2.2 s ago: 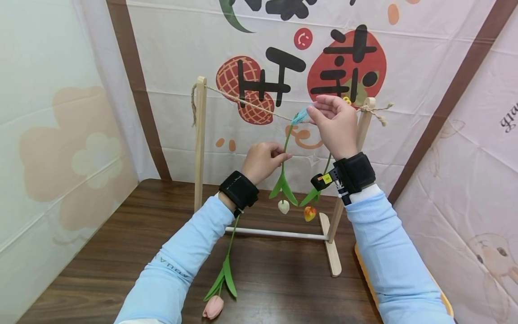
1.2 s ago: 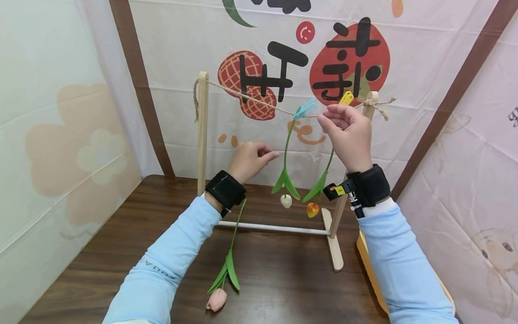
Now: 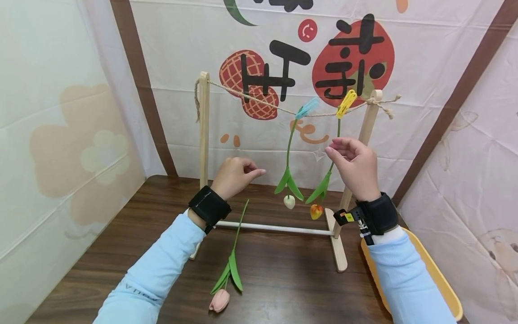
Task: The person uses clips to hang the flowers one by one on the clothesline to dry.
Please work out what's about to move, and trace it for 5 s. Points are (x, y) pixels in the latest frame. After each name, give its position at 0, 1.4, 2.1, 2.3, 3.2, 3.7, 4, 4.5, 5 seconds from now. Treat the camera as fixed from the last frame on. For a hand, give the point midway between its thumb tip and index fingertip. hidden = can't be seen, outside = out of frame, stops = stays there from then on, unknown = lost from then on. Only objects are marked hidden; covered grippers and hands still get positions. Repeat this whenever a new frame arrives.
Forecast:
left hand: (251, 172) (240, 189) (237, 197) (236, 199) (235, 215) (233, 221) (233, 224) (232, 228) (231, 231)
right hand: (318, 145) (318, 175) (317, 188) (317, 193) (318, 210) (316, 219) (313, 224) (310, 229) (311, 233)

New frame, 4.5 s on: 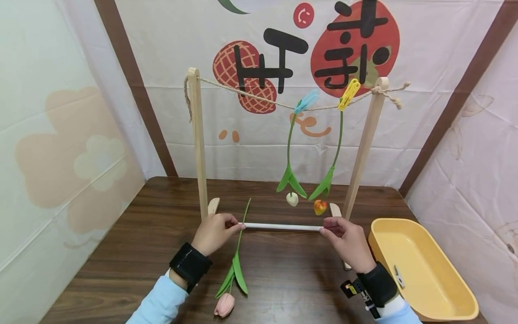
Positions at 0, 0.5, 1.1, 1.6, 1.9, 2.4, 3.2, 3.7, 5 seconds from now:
right hand: (311, 226) (311, 230) (309, 235) (308, 240) (313, 238) (334, 231) (378, 237) (383, 252) (389, 270)

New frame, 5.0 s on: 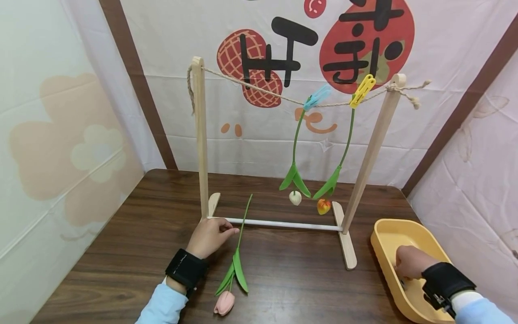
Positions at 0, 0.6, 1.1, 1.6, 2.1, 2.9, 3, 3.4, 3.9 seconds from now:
gray clothespin: (402, 283) (402, 282) (404, 283) (410, 278) (419, 265) (397, 247) (390, 245) (366, 237) (346, 230)
right hand: (391, 272) (388, 265) (384, 260) (392, 265) (401, 256) (376, 238) (370, 236) (348, 232) (329, 228)

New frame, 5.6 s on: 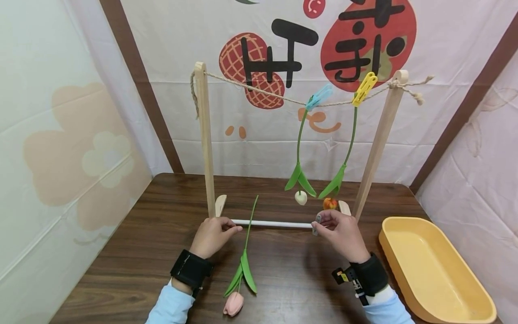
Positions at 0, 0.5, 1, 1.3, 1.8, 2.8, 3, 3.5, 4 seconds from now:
left hand: (229, 228) (229, 229) (230, 230) (230, 231) (232, 229) (238, 237) stops

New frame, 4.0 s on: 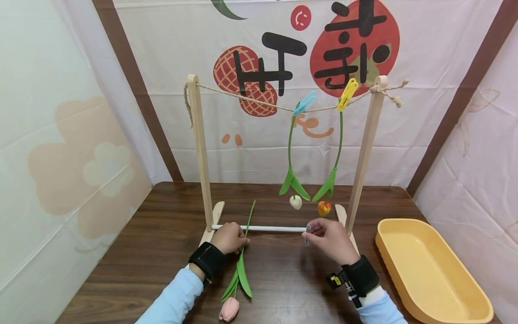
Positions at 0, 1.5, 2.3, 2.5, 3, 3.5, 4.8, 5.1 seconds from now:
pink artificial tulip: (241, 256) (239, 246) (241, 231) (242, 226) (244, 208) (246, 190) (245, 169) (244, 169)
left hand: (235, 244) (234, 233) (236, 218) (236, 213) (237, 198) (238, 182) (238, 159) (237, 158)

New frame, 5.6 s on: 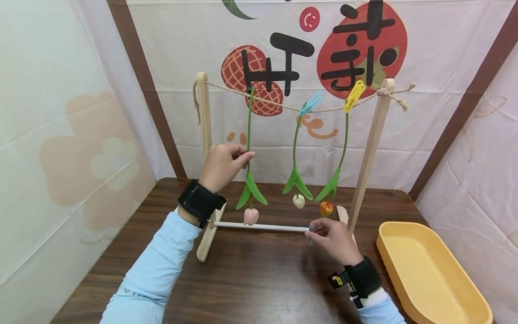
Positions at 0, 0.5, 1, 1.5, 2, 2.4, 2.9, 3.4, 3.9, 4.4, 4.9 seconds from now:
gray clothespin: (311, 233) (310, 232) (308, 225) (296, 197) (284, 158) (279, 134) (275, 105) (265, 97) (260, 92) (257, 92) (255, 95)
right hand: (297, 231) (297, 230) (296, 222) (285, 196) (275, 158) (271, 133) (267, 105) (260, 92) (258, 85) (255, 84) (251, 84)

